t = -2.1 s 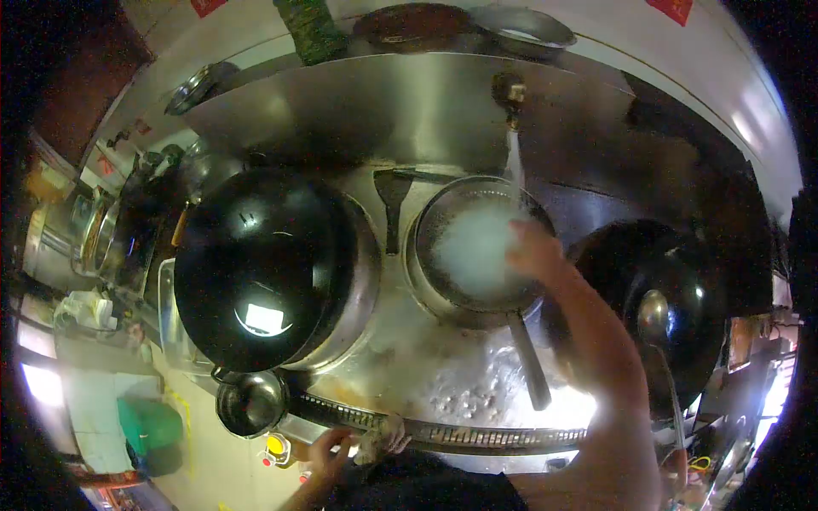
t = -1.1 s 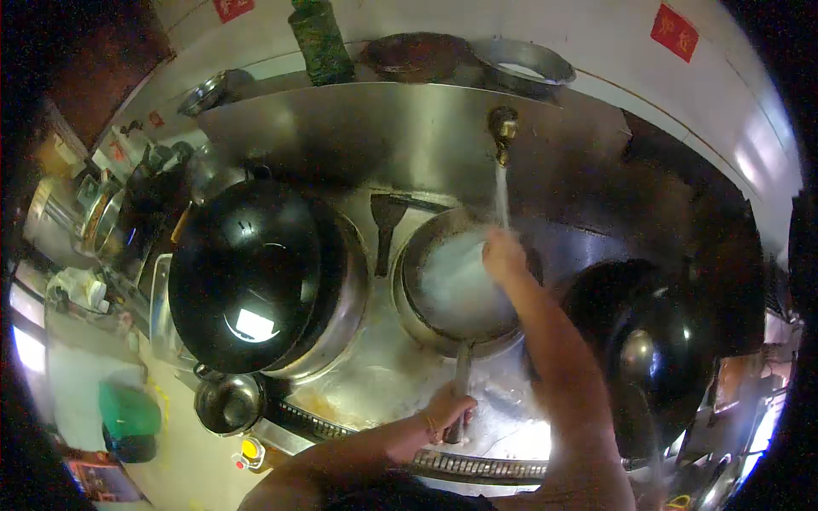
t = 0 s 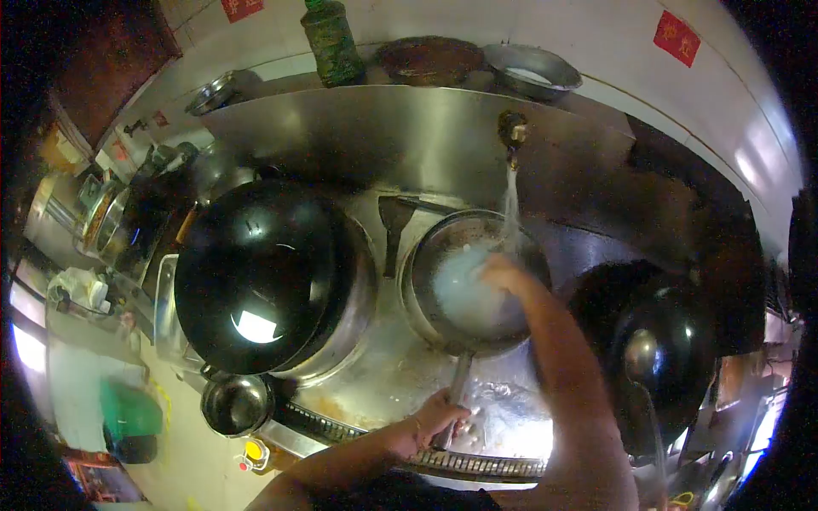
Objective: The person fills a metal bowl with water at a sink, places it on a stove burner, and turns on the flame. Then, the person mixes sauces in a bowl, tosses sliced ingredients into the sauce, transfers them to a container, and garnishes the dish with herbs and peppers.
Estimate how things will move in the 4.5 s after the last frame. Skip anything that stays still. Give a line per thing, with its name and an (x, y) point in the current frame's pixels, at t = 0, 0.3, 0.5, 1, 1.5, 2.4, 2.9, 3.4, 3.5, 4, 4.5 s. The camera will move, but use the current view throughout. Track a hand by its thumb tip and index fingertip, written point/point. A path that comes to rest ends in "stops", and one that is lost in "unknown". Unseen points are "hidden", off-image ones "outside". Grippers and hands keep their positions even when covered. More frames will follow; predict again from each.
long-handled metal strainer: (478, 282) (481, 282) (483, 280) (481, 280) (481, 277) (479, 281) (479, 282) (470, 298) (469, 304) (423, 398) (398, 418)
translucent white noodles: (473, 285) (475, 279) (486, 271) (473, 276) (474, 267) (478, 281) (478, 284) (465, 312) (464, 324) (407, 423) (382, 428)
left hand: (471, 413)/(465, 402) (468, 411)/(462, 401) (468, 409)/(463, 400) (466, 406)/(462, 403) (468, 403)/(464, 399) (468, 405)/(465, 399) (468, 408)/(464, 404) (437, 437)/(437, 421) (431, 449)/(432, 435) (379, 509)/(381, 505) (358, 508)/(362, 503)
right hand: (490, 272)/(497, 257) (470, 296)/(464, 272) (470, 299)/(466, 274) (489, 274)/(490, 266) (483, 288)/(481, 277) (549, 153)/(547, 143) (497, 178)/(522, 148) (473, 433)/(470, 430) (451, 440)/(447, 437) (372, 460)/(372, 463) (360, 474)/(361, 473)

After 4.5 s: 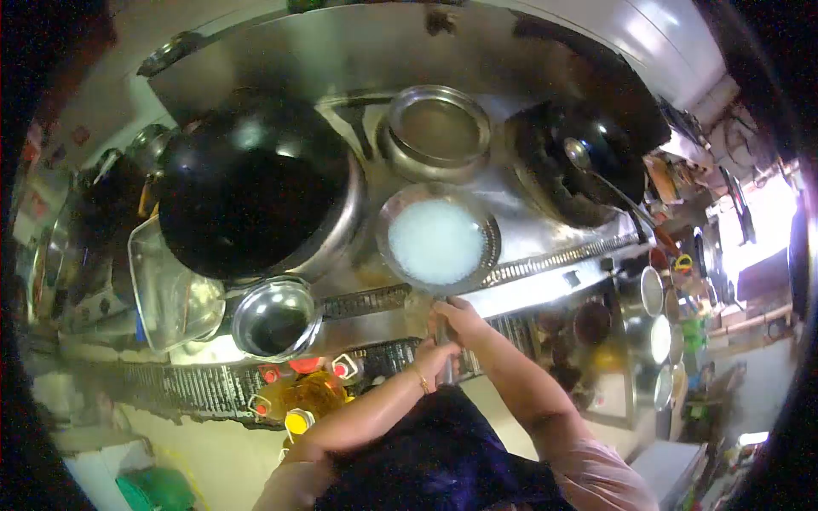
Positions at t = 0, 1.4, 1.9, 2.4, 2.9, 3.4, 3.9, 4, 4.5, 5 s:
white tray of tofu cubes: hidden hidden hidden hidden hidden hidden (690, 490) (684, 490) (680, 500) (679, 503)
left hand: (458, 348)/(456, 343) (619, 452)/(620, 449) (646, 452)/(645, 451) (660, 500)/(657, 498) unknown
right hand: (439, 305)/(438, 308) outside outside outside unknown

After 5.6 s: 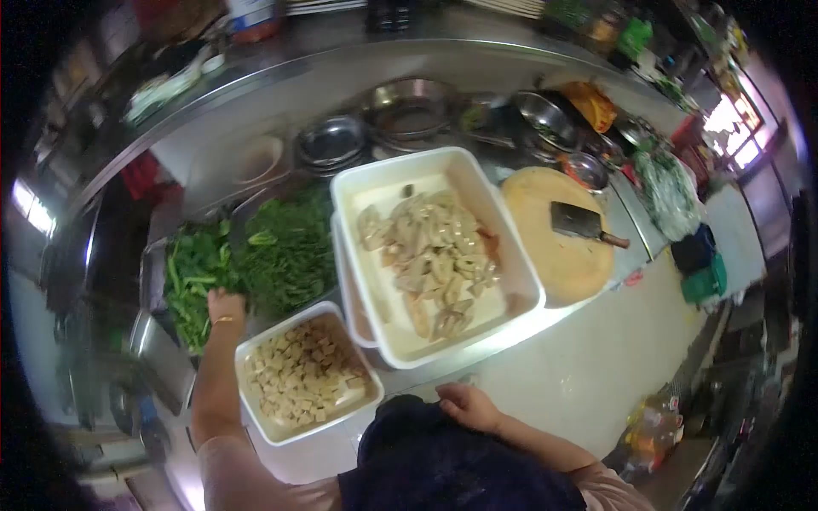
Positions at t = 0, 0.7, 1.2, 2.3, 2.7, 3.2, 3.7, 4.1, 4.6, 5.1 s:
cleaver: (580, 222) (580, 222) (557, 209) (565, 202) (567, 199) (586, 200) stops
large steel mixing bowl: (412, 110) (412, 110) (409, 115) (490, 186) (507, 275) (534, 248) (527, 233) (524, 224) (514, 220) (502, 199)
metal ladle: hidden hidden hidden (499, 114) (499, 114) (484, 125) (449, 104) (438, 120) (470, 114) (575, 153)
left hand: (239, 307)/(240, 306) (262, 222)/(255, 203) (525, 121)/(512, 119) (564, 196)/(554, 192) (569, 295)/(562, 286) (571, 276)/(554, 273) (552, 263)/(544, 258) (545, 250)/(534, 243) (541, 243)/(530, 239) (546, 220)/(542, 216)
right hand: (445, 404)/(441, 390) (606, 269)/(605, 259) (596, 227)/(590, 215) (583, 213)/(576, 202) (601, 212)/(596, 201) (518, 140)/(507, 126) (483, 128)/(474, 122) (462, 132)/(465, 133) (495, 120)/(490, 125) (611, 172)/(600, 172)

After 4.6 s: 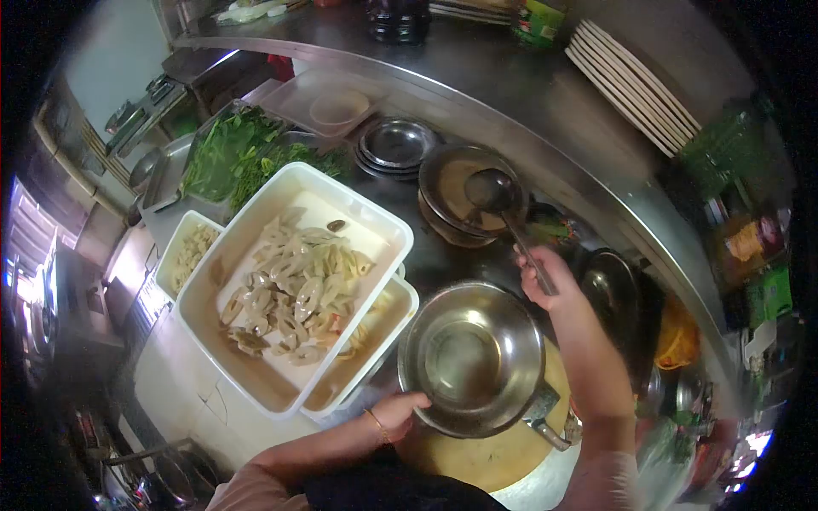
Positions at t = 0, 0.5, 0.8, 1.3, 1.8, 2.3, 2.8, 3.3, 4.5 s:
large steel mixing bowl: (470, 359) (492, 347) (502, 377) (507, 388) (437, 395) (391, 416) (440, 406) (464, 395) (463, 353)
metal ladle: (509, 220) (559, 368) (600, 406) (539, 453) (509, 484) outside (478, 498) (505, 484) (523, 433)
dark green plastic bottle: (718, 151) (718, 151) (718, 151) (718, 151) (716, 138) (598, 442) (618, 476) (669, 448) (709, 142)
left hand: (428, 402)/(433, 388) (455, 392)/(466, 384) (459, 424)/(469, 409) (458, 451)/(474, 432) outside/(413, 490) outside/(370, 497) outside/(400, 472) (391, 502)/(423, 462) (394, 475)/(432, 432)
right hand: (529, 249)/(520, 249) (576, 430)/(568, 415) (572, 486)/(583, 467) (558, 498)/(564, 470) (701, 157)/(712, 146) (645, 461)/(644, 461) (664, 498)/(663, 491) (699, 465)/(699, 464) (755, 234)/(770, 226)

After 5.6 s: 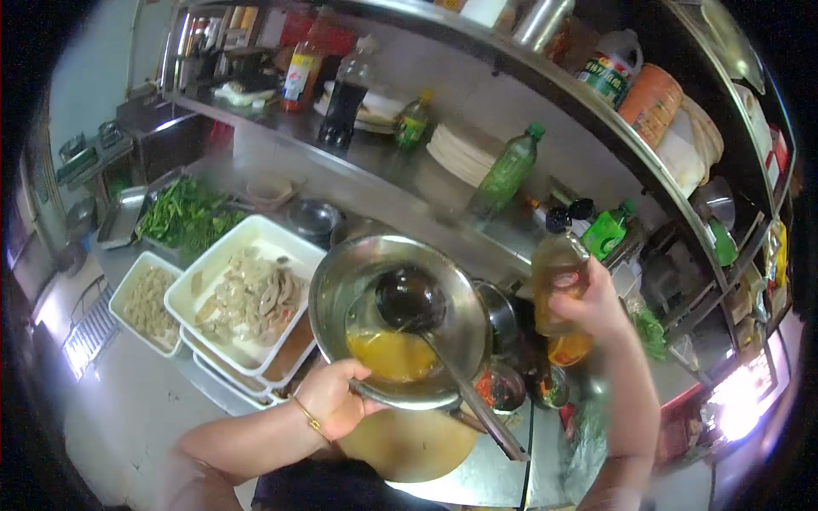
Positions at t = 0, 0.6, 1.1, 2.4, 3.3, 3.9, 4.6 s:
large steel mixing bowl: (399, 321) (420, 311) (403, 328) (398, 359) (408, 411) outside hidden
metal ladle: (440, 351) (454, 336) (438, 350) (423, 383) (445, 415) outside hidden
amber oil bottle with black flip cap: (560, 275) (539, 195) stops
green soda bottle with bright label: (606, 234) (606, 234) (535, 274) (522, 367) (584, 220) stops
left hand: (369, 370)/(382, 348) (385, 358)/(402, 344) (376, 373)/(382, 358) (367, 396)/(374, 376) (401, 471)/(401, 452) outside unknown
right hand: (556, 297)/(561, 259) (536, 203)/(567, 194) (557, 282)/(566, 256) (544, 371)/(543, 369) (573, 232)/(581, 222) outside unknown

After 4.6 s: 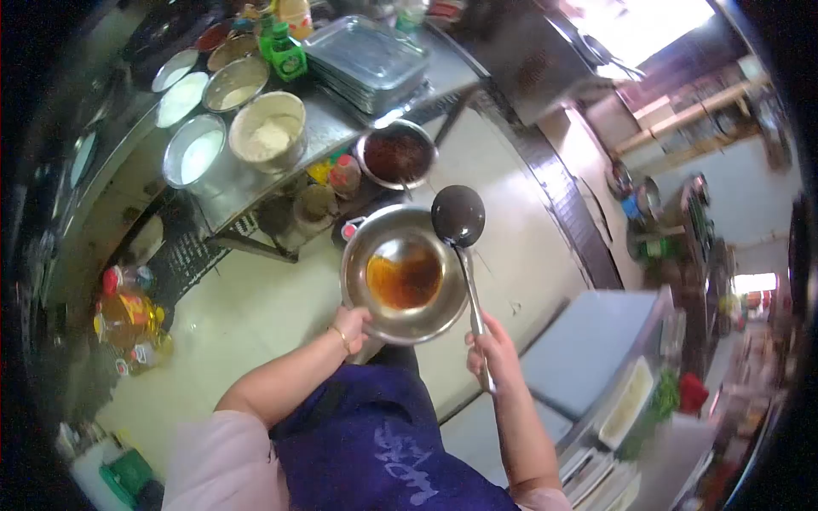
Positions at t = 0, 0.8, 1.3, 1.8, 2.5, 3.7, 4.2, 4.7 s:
white tray of pale sliced ingredients: (654, 466) (654, 466) (654, 466) (654, 466) (654, 466) (607, 475) (587, 491) outside
large steel mixing bowl: (405, 273) (370, 233) (387, 188) (429, 237) outside outside stops
metal ladle: (467, 268) (427, 161) (444, 150) (484, 311) outside outside outside outside
left hand: (369, 317)/(366, 302) (369, 260)/(367, 259) (371, 208)/(367, 207) (380, 264)/(384, 257) outside (610, 501)/(611, 491) outside outside
right hand: (476, 338)/(479, 312) (436, 180)/(436, 169) (461, 183)/(459, 172) (457, 384)/(479, 358) outside outside outside outside

